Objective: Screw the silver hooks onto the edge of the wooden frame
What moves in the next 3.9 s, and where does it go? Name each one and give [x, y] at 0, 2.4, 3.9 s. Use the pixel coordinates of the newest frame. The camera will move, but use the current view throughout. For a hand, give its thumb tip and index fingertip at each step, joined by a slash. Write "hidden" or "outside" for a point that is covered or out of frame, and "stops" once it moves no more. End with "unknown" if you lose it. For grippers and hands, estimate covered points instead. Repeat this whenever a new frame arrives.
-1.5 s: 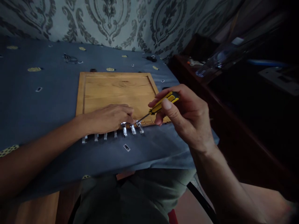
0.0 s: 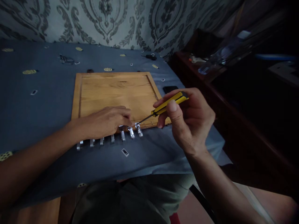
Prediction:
yellow and black screwdriver: [163, 108] [153, 109] hidden
right hand: [167, 101]/[165, 102] [148, 112]/[146, 109] unknown

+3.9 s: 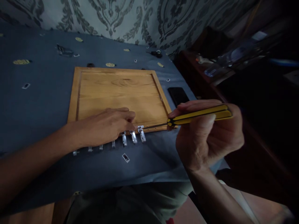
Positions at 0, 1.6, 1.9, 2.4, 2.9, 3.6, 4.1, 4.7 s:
yellow and black screwdriver: hidden [180, 102] [172, 96] [174, 107] hidden hidden hidden [171, 120]

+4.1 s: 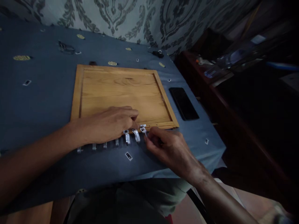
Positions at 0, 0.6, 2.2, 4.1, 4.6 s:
yellow and black screwdriver: hidden [179, 120] [152, 121] [160, 122] [161, 101]
right hand: [147, 138]/[153, 146] [252, 57]/[223, 102] [180, 72]/[189, 113] unknown

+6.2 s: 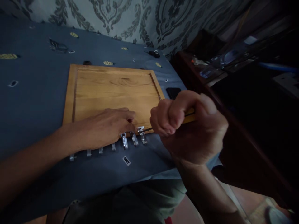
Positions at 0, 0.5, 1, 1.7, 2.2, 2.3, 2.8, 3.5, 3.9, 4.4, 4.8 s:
yellow and black screwdriver: [187, 117] [192, 117] [149, 126] [180, 116] [174, 127] [176, 125] [180, 134] [181, 134] [171, 135] [176, 130] [181, 127]
right hand: [186, 85]/[184, 133] [193, 99]/[185, 136] [173, 90]/[193, 130] [209, 94]/[177, 108] [192, 122]/[168, 121] [188, 119]/[165, 122] [212, 120]/[162, 119] unknown

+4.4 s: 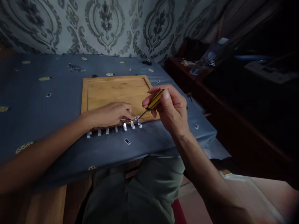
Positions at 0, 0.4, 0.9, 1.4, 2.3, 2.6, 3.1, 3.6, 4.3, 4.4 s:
yellow and black screwdriver: [151, 105] [154, 102] [149, 102] [148, 101] [153, 100] [152, 101] [150, 98] [148, 97] stops
left hand: [124, 116]/[134, 122] [128, 118]/[134, 124] [131, 120]/[135, 126] [131, 121]/[135, 126] [127, 116]/[135, 125] [128, 118]/[135, 125] [128, 117]/[135, 124] [131, 118]/[133, 126] [129, 118]/[134, 124] [128, 118]/[134, 125]
right hand: [163, 91]/[149, 95] [159, 98]/[152, 91] [146, 102]/[148, 100] [153, 104]/[147, 93] [155, 100]/[156, 90] [153, 99]/[154, 91] [148, 101]/[149, 94] [146, 102]/[151, 78] [150, 99]/[146, 82] [149, 99]/[146, 84]

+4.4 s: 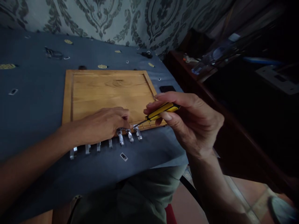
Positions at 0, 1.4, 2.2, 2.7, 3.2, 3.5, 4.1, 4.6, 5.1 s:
yellow and black screwdriver: [157, 114] [150, 119] [153, 115] [155, 118] [156, 115] [169, 113] [165, 117] [161, 117] [159, 119]
left hand: [124, 126]/[131, 133] [123, 127]/[128, 133] [117, 123]/[128, 130] [119, 123]/[129, 131] unknown
right hand: [159, 115]/[156, 94] [150, 119]/[148, 96] [146, 114]/[150, 94] [149, 121]/[151, 98] [147, 119]/[155, 100] [163, 111]/[182, 91] [161, 119]/[177, 98] [157, 119]/[173, 98] [154, 122]/[168, 100]

